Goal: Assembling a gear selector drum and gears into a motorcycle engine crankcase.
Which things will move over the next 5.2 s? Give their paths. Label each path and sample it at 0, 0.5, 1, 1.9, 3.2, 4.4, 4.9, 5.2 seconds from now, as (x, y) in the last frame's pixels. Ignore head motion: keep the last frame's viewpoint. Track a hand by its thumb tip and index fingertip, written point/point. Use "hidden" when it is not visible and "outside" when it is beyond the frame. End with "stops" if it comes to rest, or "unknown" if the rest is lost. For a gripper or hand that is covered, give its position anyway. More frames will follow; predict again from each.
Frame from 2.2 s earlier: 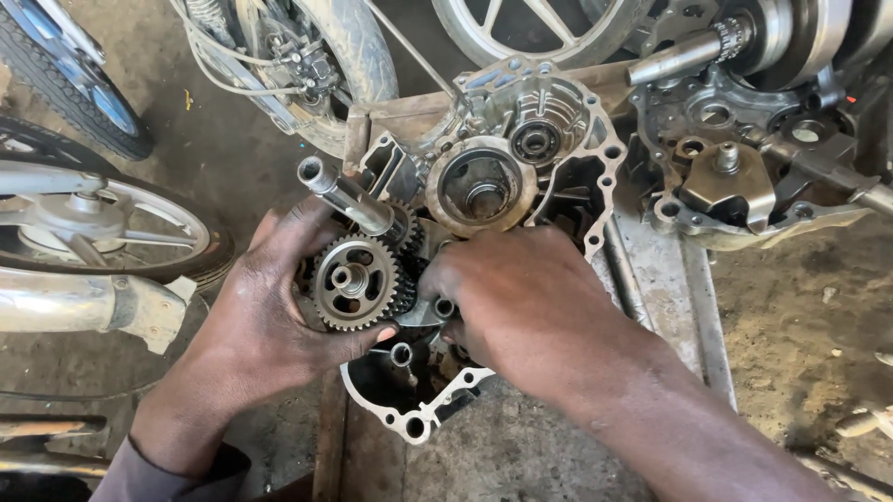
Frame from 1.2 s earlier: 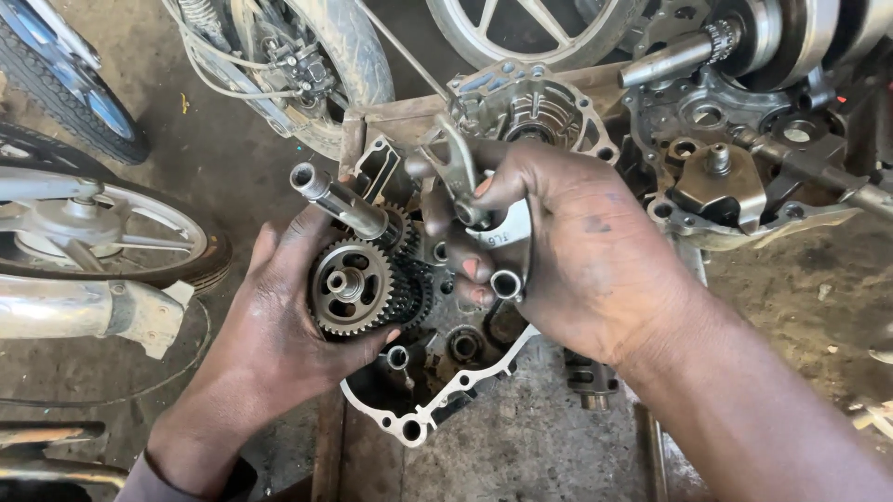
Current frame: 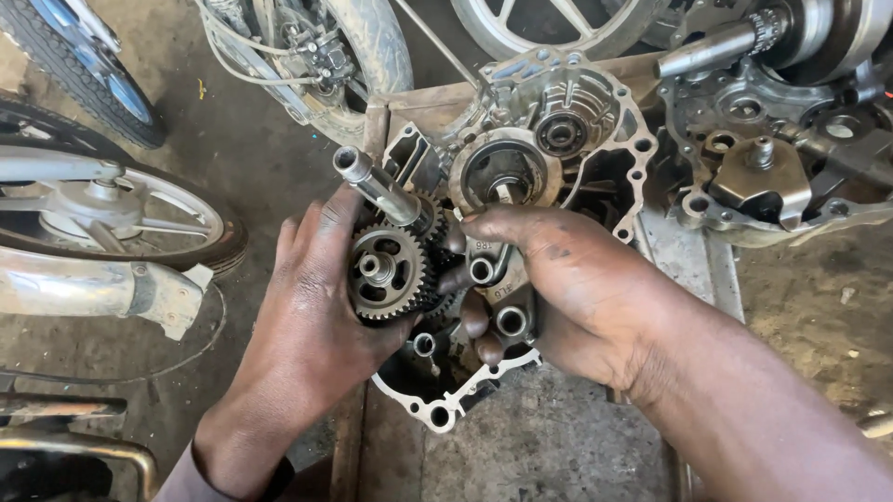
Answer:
grey steel shift fork: (481, 251) (490, 247) (487, 243) (458, 302) (457, 293) (451, 293) stops
left hand: (410, 318)/(379, 190) (417, 319)/(353, 174) (412, 322)/(356, 173) (415, 324)/(361, 180) (410, 330)/(359, 179) (407, 327)/(354, 179) (401, 331)/(351, 175) (403, 331)/(354, 183)
right hand: (465, 229)/(455, 254) (472, 236)/(468, 245) (511, 285)/(481, 243) (526, 265)/(466, 286) (550, 283)/(501, 315) (517, 276)/(491, 292) (500, 275)/(481, 285) (520, 265)/(483, 290)

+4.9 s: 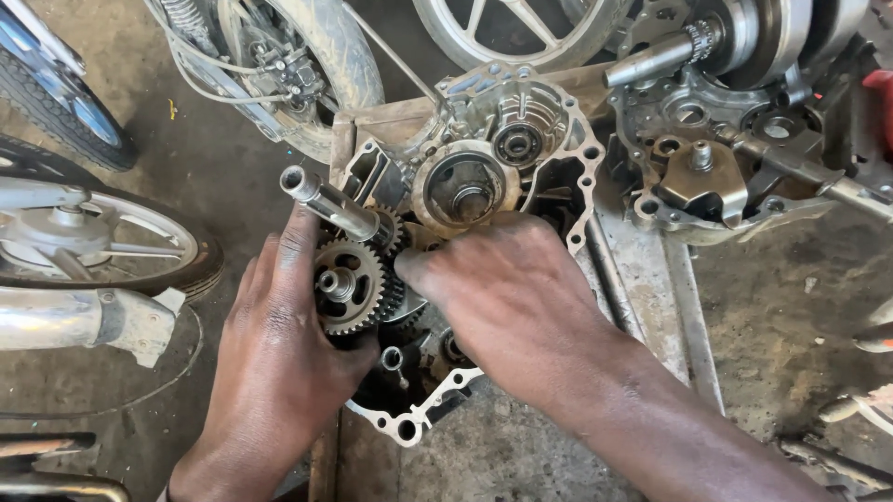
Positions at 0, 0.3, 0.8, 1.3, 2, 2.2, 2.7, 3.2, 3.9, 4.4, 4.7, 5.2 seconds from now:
silver shift fork: hidden hidden hidden hidden (485, 207) (465, 233) (470, 274) (464, 277) (463, 219) (474, 218) (470, 226) (460, 234)
dark bronze shift fork: (423, 238) (423, 238) (423, 238) (423, 238) (423, 238) (425, 242) (419, 243) (421, 243) (417, 247) (415, 256) stops
left hand: (367, 343)/(307, 190) (368, 343)/(311, 199) (371, 340)/(306, 194) (371, 338)/(318, 204) (381, 331)/(315, 212) (375, 332)/(317, 210) (395, 334)/(321, 215) (392, 327)/(331, 221) (395, 333)/(338, 211) (395, 330)/(347, 210) (394, 333)/(341, 212) (393, 333)/(353, 215)
right hand: (463, 283)/(444, 293) (481, 272)/(446, 298) (473, 294)/(449, 304) (463, 290)/(450, 303) (466, 228)/(442, 234) (451, 259)/(434, 269) (444, 265)/(414, 261) (439, 271)/(407, 263) (449, 246)/(445, 178) (450, 235)/(418, 232) (460, 266)/(436, 226) (447, 264)/(421, 209)

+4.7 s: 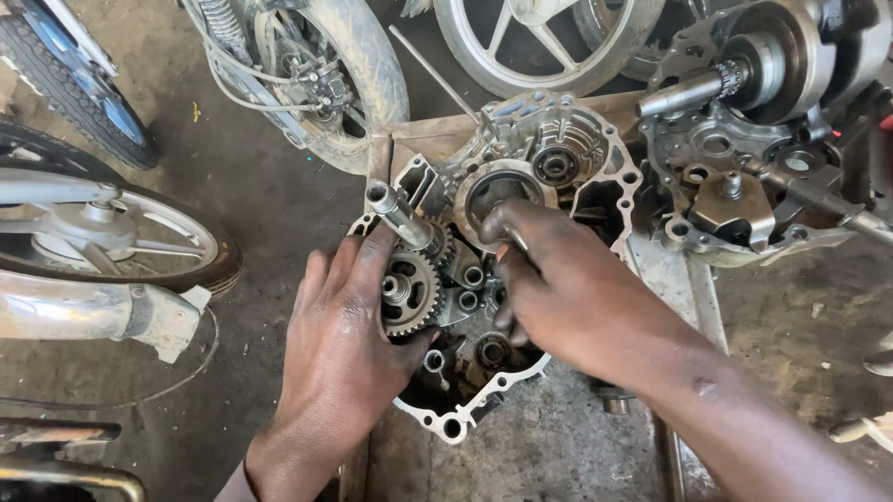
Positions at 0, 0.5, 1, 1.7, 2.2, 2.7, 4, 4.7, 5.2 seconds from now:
silver shift fork: (516, 240) (507, 247) (512, 246) (512, 250) (509, 249) (504, 255) (473, 296) (477, 302) (476, 290)
left hand: (433, 338)/(394, 222) (434, 338)/(405, 226) (377, 213)/(414, 172) (405, 221)/(462, 174) (402, 212)/(457, 196) (392, 210)/(451, 206) (391, 219)/(457, 208) stops
right hand: (509, 277)/(482, 238) (497, 275)/(468, 222) (508, 279)/(461, 253) (502, 275)/(459, 267) (502, 273)/(458, 263) (506, 302)/(459, 234) (493, 341)/(463, 257) (501, 341)/(468, 234) (472, 326)/(474, 214)

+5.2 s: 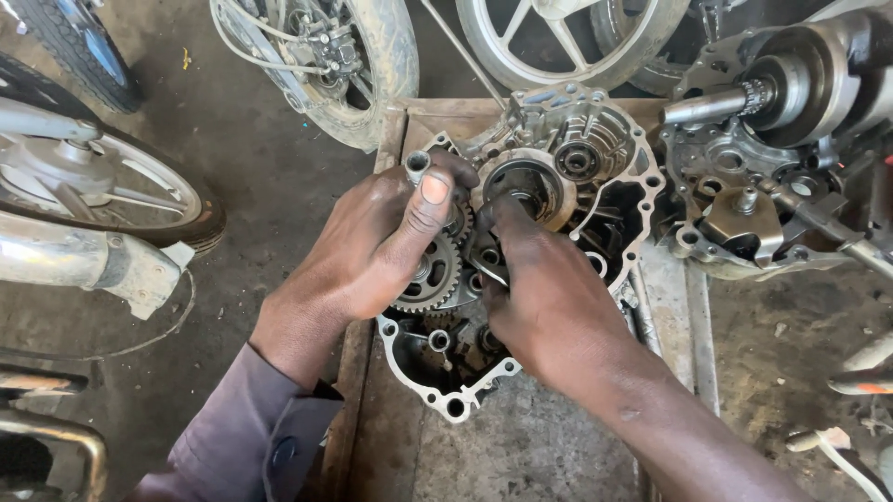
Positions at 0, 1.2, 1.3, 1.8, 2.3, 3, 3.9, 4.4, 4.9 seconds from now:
left hand: (437, 182)/(484, 184) (460, 196)/(449, 163) (463, 193)/(435, 183) (454, 197)/(460, 178) (458, 193)/(453, 178) (408, 203)/(470, 180) (398, 215)/(468, 179) (414, 215)/(470, 168) (410, 214)/(474, 185)
right hand: (482, 306)/(494, 196) (486, 306)/(490, 231) (488, 307)/(488, 228) (494, 303)/(484, 229) (486, 285)/(487, 225) (524, 322)/(475, 229) (527, 319)/(479, 253) (500, 309)/(479, 257) (496, 312)/(484, 259)

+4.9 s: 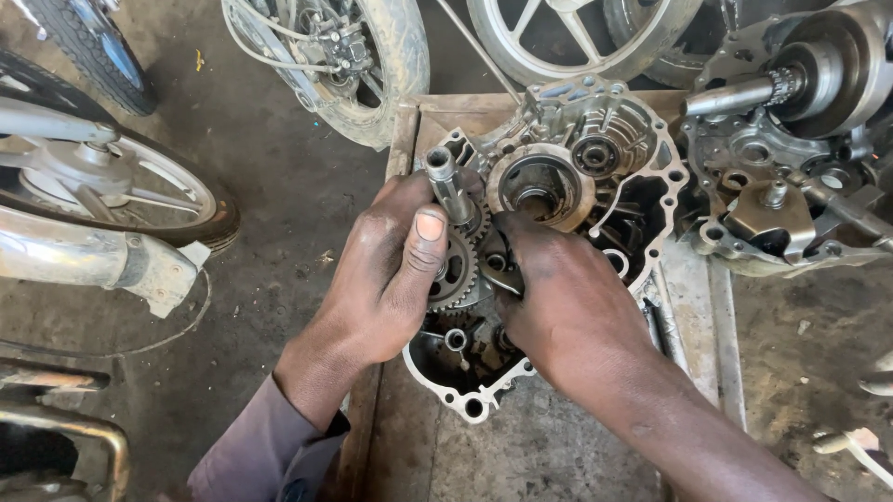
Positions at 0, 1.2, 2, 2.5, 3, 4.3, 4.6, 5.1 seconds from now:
silver shift fork: (502, 282) (529, 267) (503, 300) (503, 285) (495, 290) (480, 282) (481, 274) (481, 274)
left hand: (431, 215)/(493, 183) (427, 210)/(484, 194) (423, 212)/(436, 247) (424, 213)/(436, 242) (425, 213)/(418, 249) (434, 209)/(488, 186) (435, 207)/(487, 198) (435, 206)/(476, 217)
right hand: (513, 312)/(501, 258) (505, 281)/(498, 264) (529, 304)/(472, 252) (519, 308)/(508, 268) (515, 328)/(489, 265) (467, 309)/(486, 258) (515, 271)/(497, 209) (504, 300)/(502, 254)

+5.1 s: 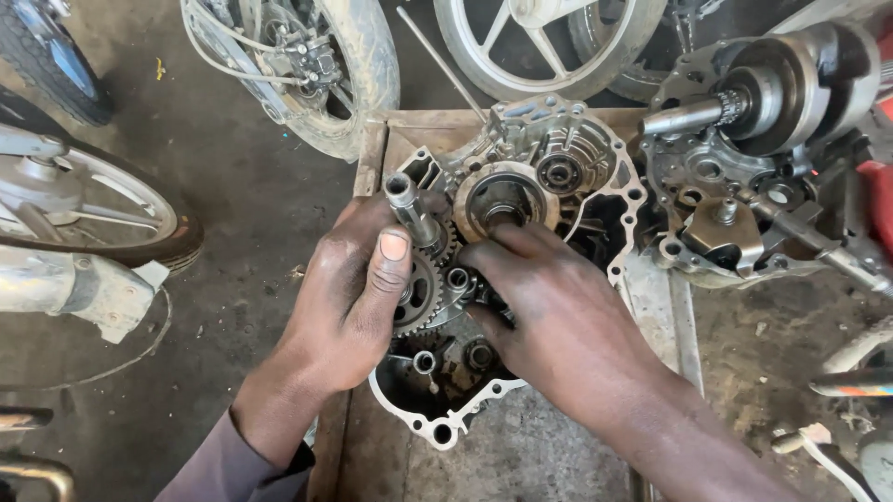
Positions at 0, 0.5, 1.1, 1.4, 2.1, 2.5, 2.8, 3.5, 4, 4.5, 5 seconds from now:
transmission gear cluster with shafts: (416, 269) (418, 268) (422, 270) (422, 268) (423, 269) (427, 263) (437, 268) (424, 265) stops
grooved gear selector drum: (598, 389) (598, 389) (598, 389) (598, 389) (598, 389) (598, 389) (601, 366) (698, 326) (646, 271) (696, 284) (649, 276)
left hand: (394, 236)/(441, 240) (398, 239)/(447, 200) (401, 238)/(452, 208) (403, 237)/(451, 203) (404, 229)/(448, 196) (405, 220)/(446, 236) (421, 234)/(467, 205) (405, 231)/(454, 210) (402, 232)/(446, 202) (403, 237)/(442, 207) (406, 234)/(444, 219)
right hand: (473, 320)/(470, 273) (486, 312)/(476, 267) (525, 312)/(478, 273) (528, 304)/(465, 251) (753, 172)/(773, 157) (736, 204)/(730, 193) (584, 367)/(612, 333) (738, 310)/(655, 234) (730, 240)/(621, 158) (743, 194)/(670, 169) (673, 173)/(620, 178)

